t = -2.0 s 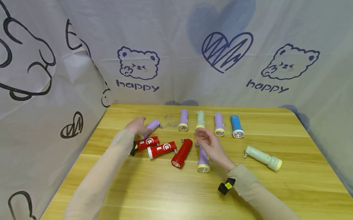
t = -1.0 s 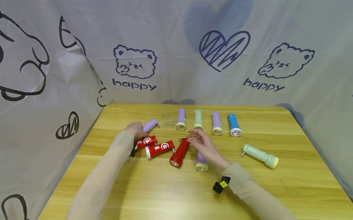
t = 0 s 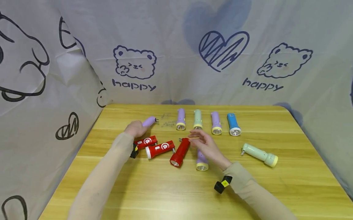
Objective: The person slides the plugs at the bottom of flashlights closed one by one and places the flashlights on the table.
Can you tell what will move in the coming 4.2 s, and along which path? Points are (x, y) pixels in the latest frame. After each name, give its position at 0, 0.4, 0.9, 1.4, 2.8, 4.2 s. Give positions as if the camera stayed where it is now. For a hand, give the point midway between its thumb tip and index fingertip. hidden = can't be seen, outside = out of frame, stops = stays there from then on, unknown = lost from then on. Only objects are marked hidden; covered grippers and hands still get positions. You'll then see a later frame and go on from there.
purple flashlight with yellow rim: (146, 125) (146, 120) (157, 118) (170, 125) (180, 132) (183, 136)
left hand: (146, 127) (147, 121) (159, 119) (171, 127) (181, 131) (182, 134)
right hand: (190, 134) (191, 129) (193, 129) (195, 125) (192, 123) (192, 125)

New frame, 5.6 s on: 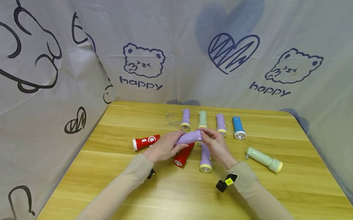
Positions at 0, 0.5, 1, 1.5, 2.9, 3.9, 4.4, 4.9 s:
purple flashlight with yellow rim: (186, 139) (187, 139) (186, 140) (186, 142) (184, 147) (170, 115) (166, 118) (166, 120)
left hand: (186, 138) (186, 139) (185, 140) (185, 143) (181, 150) (171, 120) (168, 121) (166, 122)
right hand: (197, 130) (198, 131) (198, 132) (198, 133) (196, 133) (200, 133) stops

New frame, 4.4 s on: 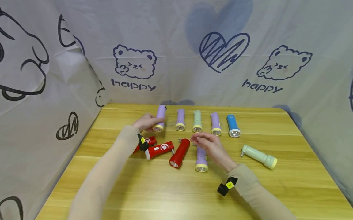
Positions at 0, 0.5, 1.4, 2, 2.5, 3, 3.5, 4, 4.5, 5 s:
left hand: (162, 122) (160, 123) (161, 124) (161, 121) (163, 120) (164, 122) (163, 122) (162, 117) (170, 113) (194, 127)
right hand: (192, 135) (194, 136) (194, 138) (193, 140) (193, 141) (192, 141) (195, 141) (206, 141) (223, 140) (241, 139)

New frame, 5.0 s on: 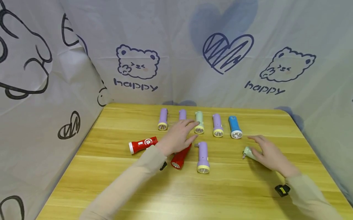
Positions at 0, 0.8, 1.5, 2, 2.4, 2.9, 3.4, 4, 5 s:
pale green flashlight with yellow rim: (259, 157) (261, 158) (260, 157) (259, 157) (255, 153) (247, 153) (235, 149) (226, 147) (219, 149)
left hand: (196, 128) (210, 147) (211, 148) (210, 148) (208, 147) (206, 146) (205, 142) (201, 134) (207, 132)
right hand: (244, 141) (253, 154) (250, 158) (250, 158) (246, 153) (238, 152) (228, 150) (218, 145) (213, 149)

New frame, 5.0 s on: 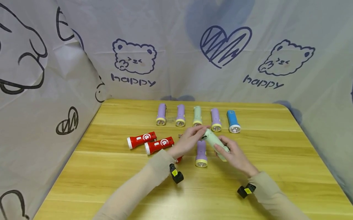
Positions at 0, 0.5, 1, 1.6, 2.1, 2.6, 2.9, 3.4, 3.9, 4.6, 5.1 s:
left hand: (205, 127) (208, 129) (207, 130) (207, 132) (207, 134) (206, 133) (204, 129) (206, 133) stops

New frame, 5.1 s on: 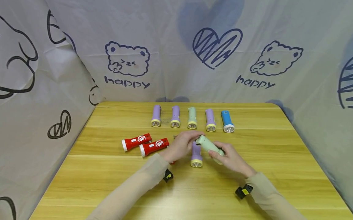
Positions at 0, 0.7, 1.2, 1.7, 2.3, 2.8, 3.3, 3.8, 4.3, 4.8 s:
pale green flashlight with yellow rim: (211, 149) (210, 151) (210, 156) (213, 157) (222, 153) (230, 149) (233, 152) stops
left hand: (199, 135) (199, 135) (201, 138) (202, 137) (202, 137) (201, 140) (201, 145) (201, 146) (199, 146) (197, 145)
right hand: (205, 148) (205, 152) (205, 157) (207, 157) (215, 152) (223, 148) (226, 151) (228, 155) stops

